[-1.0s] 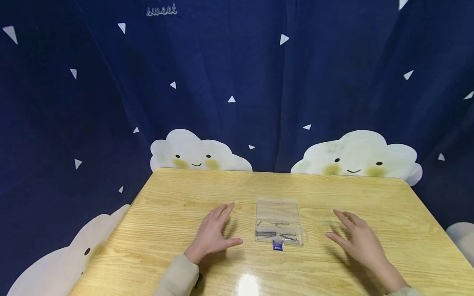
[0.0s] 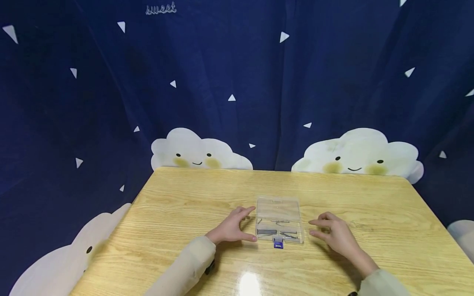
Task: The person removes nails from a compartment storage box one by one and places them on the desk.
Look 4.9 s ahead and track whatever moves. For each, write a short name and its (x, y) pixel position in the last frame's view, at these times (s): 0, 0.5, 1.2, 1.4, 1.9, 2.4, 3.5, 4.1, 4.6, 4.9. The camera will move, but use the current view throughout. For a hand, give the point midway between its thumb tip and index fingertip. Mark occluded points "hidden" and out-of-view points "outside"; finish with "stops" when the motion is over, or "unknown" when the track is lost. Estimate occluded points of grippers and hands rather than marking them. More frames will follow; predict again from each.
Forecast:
right hand: (311, 228) (305, 231) (298, 235) (298, 235) (299, 235) (298, 237) (297, 237) (295, 235) (297, 231) (302, 229)

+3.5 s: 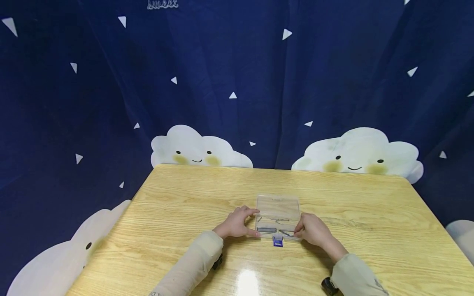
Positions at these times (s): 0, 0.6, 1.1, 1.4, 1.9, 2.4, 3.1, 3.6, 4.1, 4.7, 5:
gray metal nail: hidden hidden (290, 233) (296, 232) (304, 228) (314, 225) (319, 217) (321, 219) hidden hidden hidden
right hand: (297, 235) (295, 233) (297, 230) (302, 228) (312, 223) (322, 220) (328, 214) (331, 216) (318, 219) (309, 224) (304, 225)

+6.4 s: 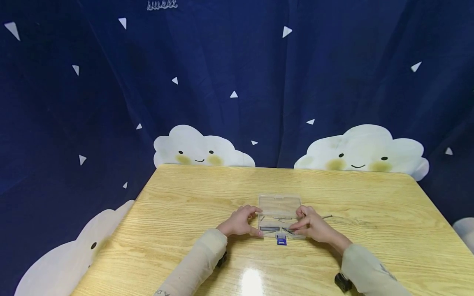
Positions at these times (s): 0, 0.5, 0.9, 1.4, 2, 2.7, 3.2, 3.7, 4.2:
gray metal nail: hidden hidden hidden hidden hidden (286, 230) (288, 226) (291, 223) (298, 221)

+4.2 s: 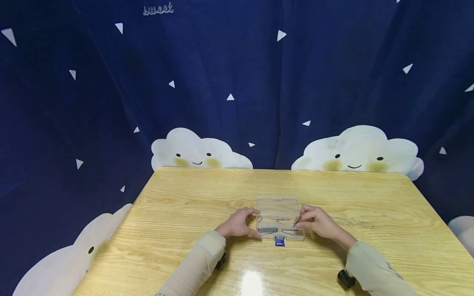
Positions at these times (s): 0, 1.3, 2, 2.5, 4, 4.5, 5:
gray metal nail: (295, 222) (326, 220) (336, 221) (335, 218) (335, 218) hidden hidden
right hand: (297, 226) (325, 226) (335, 226) (338, 225) (335, 221) (325, 220) (313, 222)

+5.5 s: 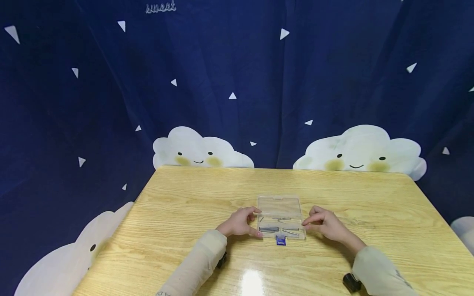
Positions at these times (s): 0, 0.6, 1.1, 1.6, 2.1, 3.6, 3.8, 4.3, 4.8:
right hand: (305, 227) (299, 230) (293, 232) (294, 233) (294, 233) (295, 233) stops

